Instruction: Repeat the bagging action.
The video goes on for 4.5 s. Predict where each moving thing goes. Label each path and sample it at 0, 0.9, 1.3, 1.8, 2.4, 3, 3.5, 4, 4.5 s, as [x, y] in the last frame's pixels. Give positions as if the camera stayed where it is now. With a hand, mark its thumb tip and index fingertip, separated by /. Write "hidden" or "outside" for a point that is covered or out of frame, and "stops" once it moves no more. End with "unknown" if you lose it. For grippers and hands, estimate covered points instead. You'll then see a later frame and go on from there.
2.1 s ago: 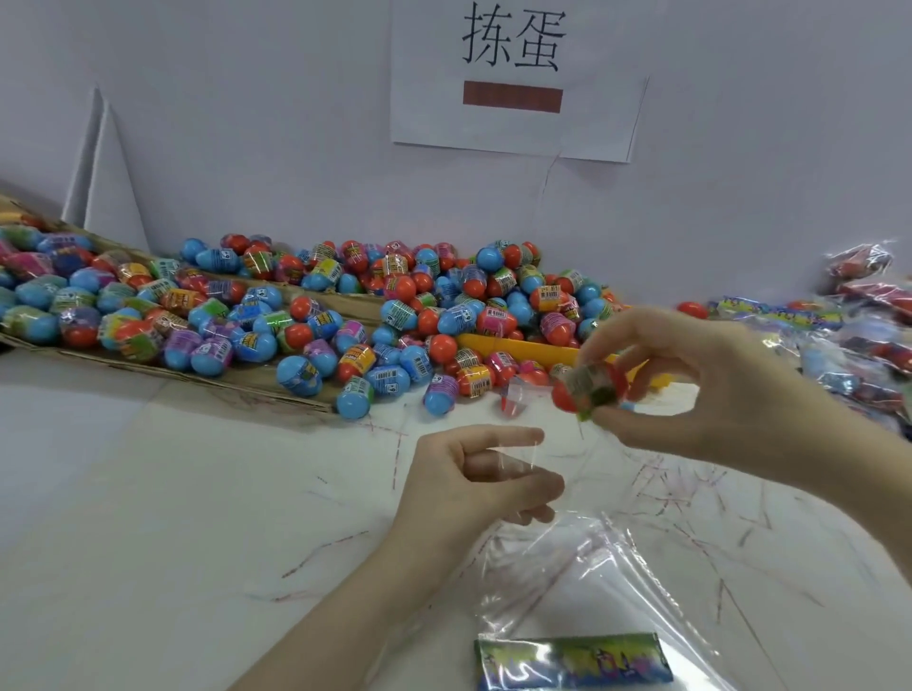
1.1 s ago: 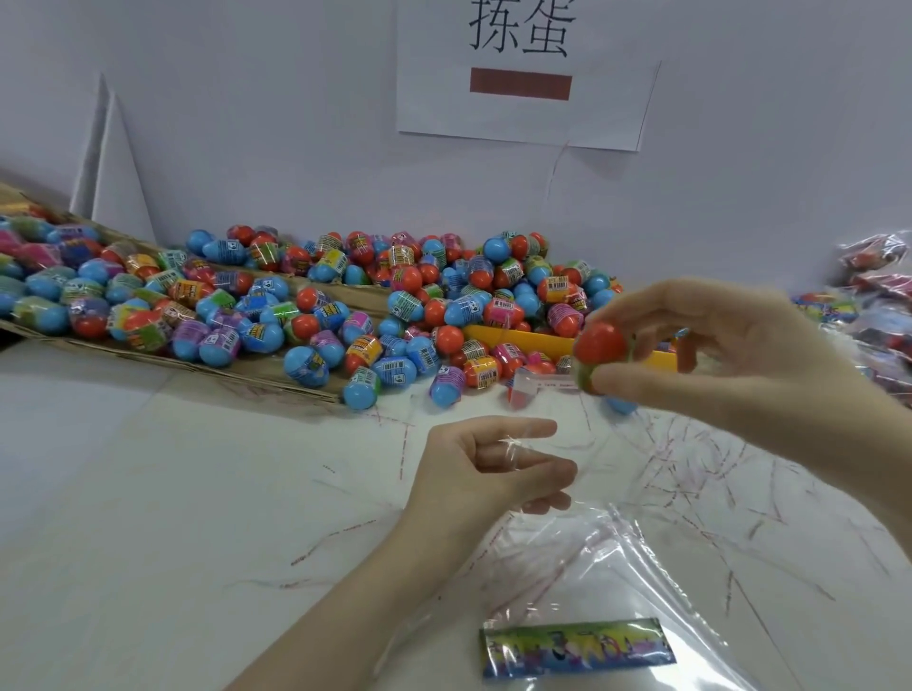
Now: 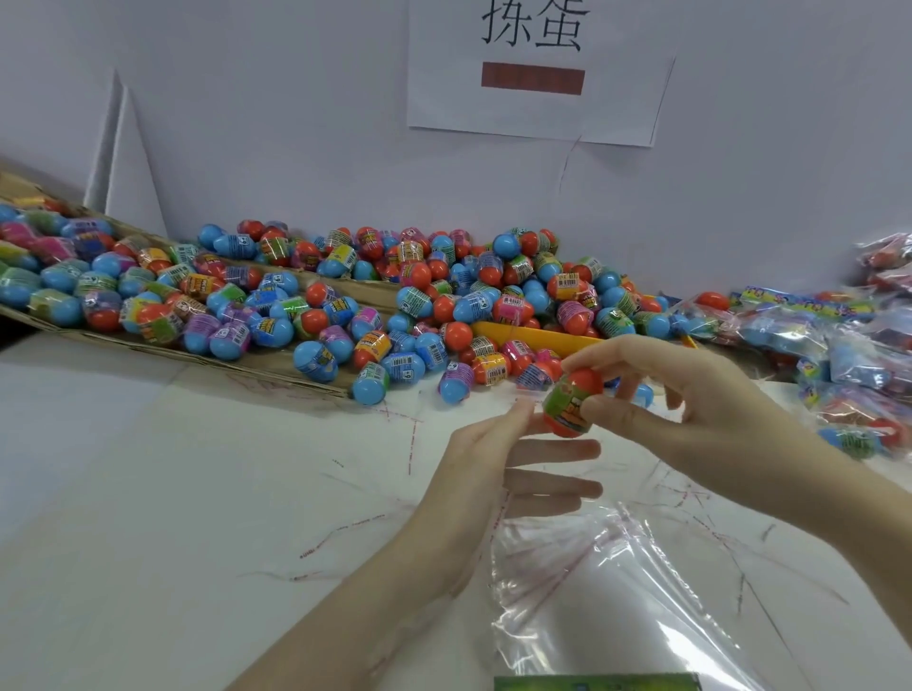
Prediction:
clear plastic bag with colorful header: [573, 549] [538, 556] [531, 565] [557, 553] [561, 546] [549, 544] [576, 509] [579, 515] [570, 517]
red toy egg with green wrapper: [571, 403] [611, 410] [604, 413] [583, 471] [571, 466] [539, 489] [533, 464] [542, 468] [537, 474]
red toy egg with blue wrapper: [536, 378] [536, 378] [536, 378] [536, 378] [536, 378] [535, 382] [589, 349] [594, 411] [593, 493]
left hand: [530, 390]/[594, 421] [555, 420]/[567, 420] [560, 413]/[561, 420] [606, 421]/[574, 422] [620, 498]/[625, 443] [587, 472]/[571, 430] [597, 453]/[565, 395] [605, 458]/[585, 403] [587, 445]/[577, 402]
right hand: [572, 402]/[559, 372] [669, 420]/[607, 390] [620, 421]/[595, 397] [609, 469]/[553, 443] [606, 433]/[571, 450] [530, 383]/[489, 374] [594, 369]/[560, 331] [599, 422]/[555, 394] [612, 500]/[590, 476]

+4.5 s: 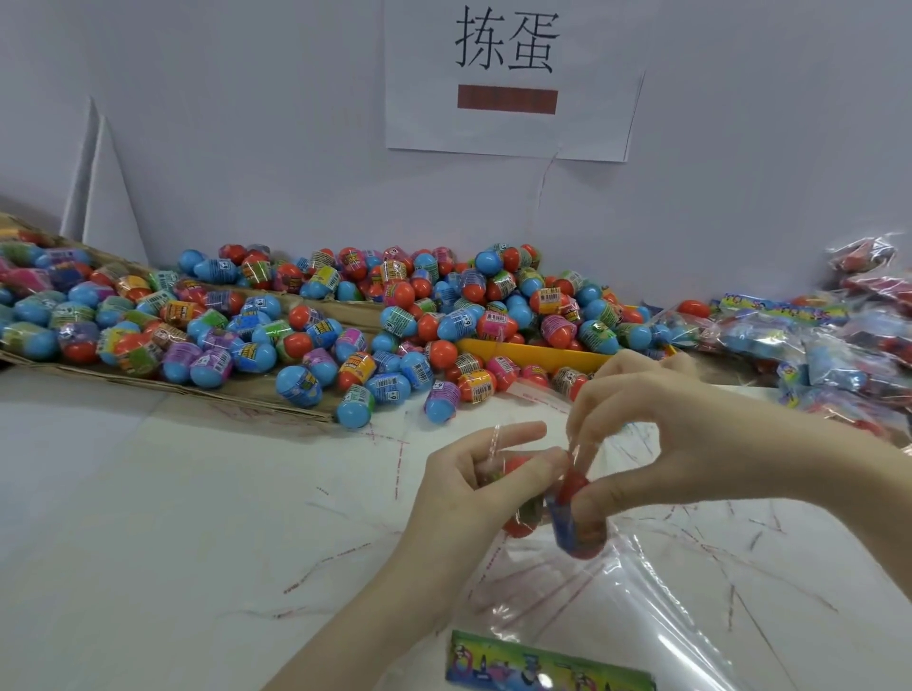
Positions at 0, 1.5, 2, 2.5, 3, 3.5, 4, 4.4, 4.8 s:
clear plastic bag with colorful header: [556, 539] [529, 544] [532, 549] [532, 556] [507, 586] [506, 585] [526, 562] [528, 555] [537, 563]
red toy egg with green wrapper: [522, 496] [494, 524] [499, 529] [499, 540] [492, 576] [491, 576] [500, 561] [502, 565] [508, 575]
red toy egg with blue wrapper: [576, 516] [546, 544] [550, 549] [551, 555] [545, 611] [544, 611] [554, 571] [559, 568] [566, 582]
red toy egg with pink wrapper: [533, 380] [570, 335] [576, 372] [537, 409] [521, 420] [543, 434] [538, 488] [531, 510] [545, 520]
left hand: [569, 465]/[559, 419] [492, 413]/[530, 434] [500, 408]/[533, 432] [508, 430]/[550, 437] [505, 423]/[551, 443] [521, 431]/[547, 438] [509, 406]/[540, 409] [509, 412]/[537, 410] [524, 416]/[557, 413]
right hand: [593, 523]/[574, 496] [591, 342]/[557, 309] [592, 404]/[550, 338] [511, 447]/[509, 388] [511, 429]/[510, 394] [531, 447]/[520, 409] [499, 473]/[514, 454] [536, 517]/[508, 480] [537, 594]/[503, 524]

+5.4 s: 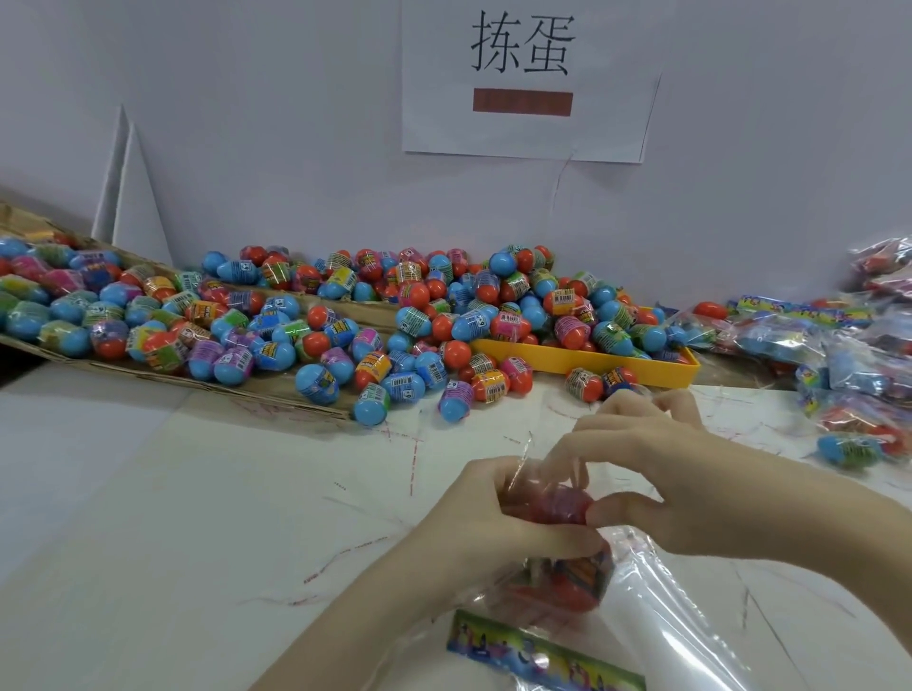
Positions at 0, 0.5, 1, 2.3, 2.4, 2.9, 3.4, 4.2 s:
clear plastic bag with colorful header: [556, 558] [554, 557] [553, 559] [562, 533] [562, 535] [559, 529] [559, 523] [553, 539]
red toy egg with green wrapper: [530, 573] [529, 572] [528, 574] [535, 555] [538, 557] [532, 554] [526, 550] [520, 564]
red toy egg with blue wrapper: [580, 573] [582, 568] [587, 578] [584, 550] [587, 553] [581, 552] [578, 550] [583, 585]
red toy egg with pink wrapper: [557, 509] [540, 497] [537, 491] [533, 476] [537, 479] [534, 471] [522, 465] [530, 494]
blue toy egg with blue wrapper: [636, 393] hidden hidden [563, 405] [560, 405] [560, 409] [575, 466] [589, 508]
left hand: [598, 542]/[590, 493] [601, 553]/[588, 482] [595, 539]/[580, 502] [601, 500]/[584, 468] [606, 511]/[586, 469] [597, 502]/[577, 451] [599, 500]/[577, 453] [531, 405]/[544, 407]
right hand: [559, 504]/[520, 481] [554, 490]/[536, 450] [565, 500]/[522, 414] [555, 433]/[550, 377] [553, 428]/[550, 373] [552, 439]/[532, 387] [595, 471]/[556, 452] [551, 423]/[548, 378]

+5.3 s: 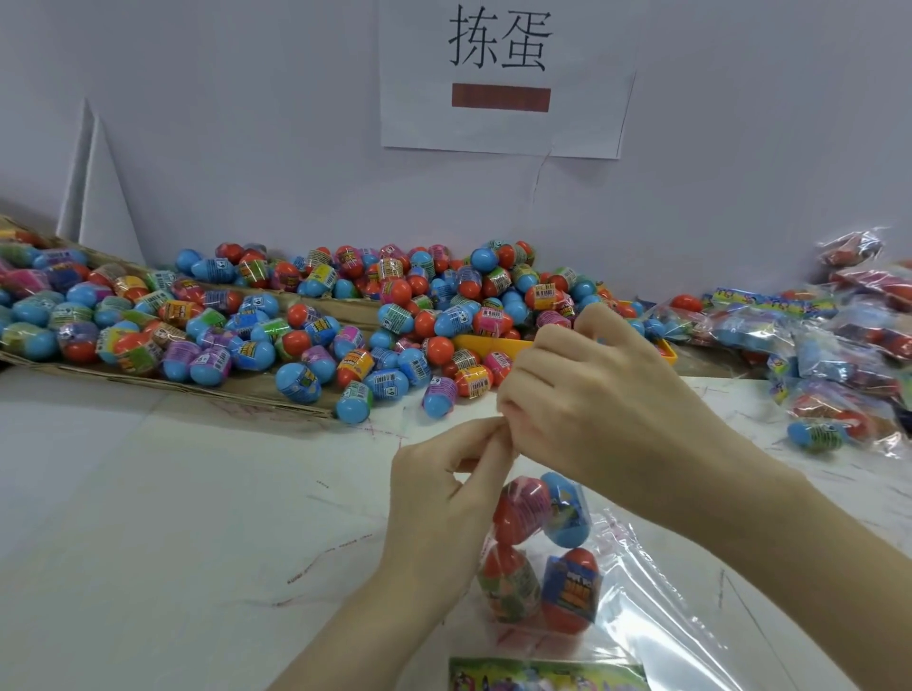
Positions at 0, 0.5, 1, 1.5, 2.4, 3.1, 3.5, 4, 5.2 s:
clear plastic bag with colorful header: [544, 553] [547, 540] [545, 531] [543, 522] [572, 519] [557, 520] [546, 517] [547, 524] [543, 573]
red toy egg with green wrapper: [507, 581] [515, 561] [513, 552] [510, 543] [538, 535] [524, 536] [515, 531] [516, 541] [510, 584]
red toy egg with blue wrapper: [570, 590] [574, 557] [572, 551] [570, 545] [598, 549] [580, 550] [571, 548] [571, 555] [572, 594]
red toy egg with pink wrapper: [520, 510] [514, 491] [514, 486] [514, 482] [538, 469] [531, 465] [528, 463] [527, 470] [520, 503]
blue toy egg with blue wrapper: [564, 510] [561, 485] [562, 479] [562, 475] [593, 476] [585, 475] [578, 474] [577, 480] [575, 512]
left hand: [519, 410]/[550, 433] [490, 414]/[522, 414] unknown
right hand: [509, 385]/[537, 416] [647, 332]/[646, 356] unknown

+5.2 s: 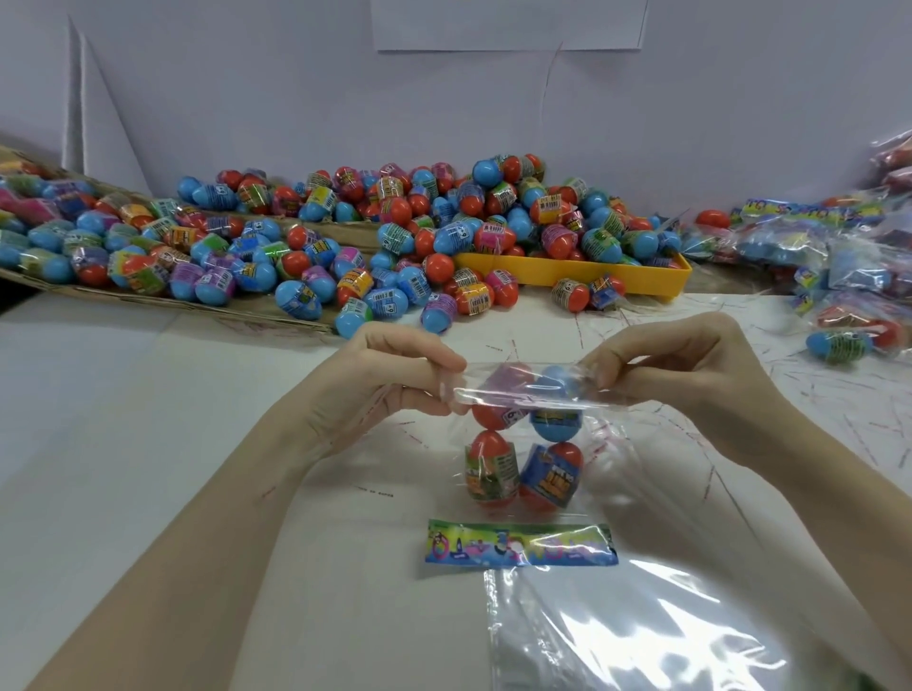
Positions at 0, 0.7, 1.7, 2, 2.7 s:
clear plastic bag with colorful header: [523, 459] [530, 467] [535, 462] [534, 443] [550, 425]
red toy egg with green wrapper: [490, 469] [498, 475] [498, 470] [494, 444] [515, 431]
red toy egg with blue wrapper: [550, 477] [559, 482] [560, 478] [557, 460] [577, 433]
red toy egg with pink wrapper: [503, 396] [506, 405] [512, 400] [516, 374] [524, 358]
blue toy egg with blue wrapper: [557, 403] [558, 409] [566, 406] [572, 390] [575, 360]
left hand: [443, 386]/[468, 383] [485, 431]/[481, 393] [471, 418]/[485, 383] [538, 380]/[533, 357] [518, 364]/[541, 415]
right hand: [598, 392]/[599, 395] [606, 393]/[588, 390] [567, 437]/[535, 406] [574, 426]/[543, 382] [529, 395]/[526, 393]

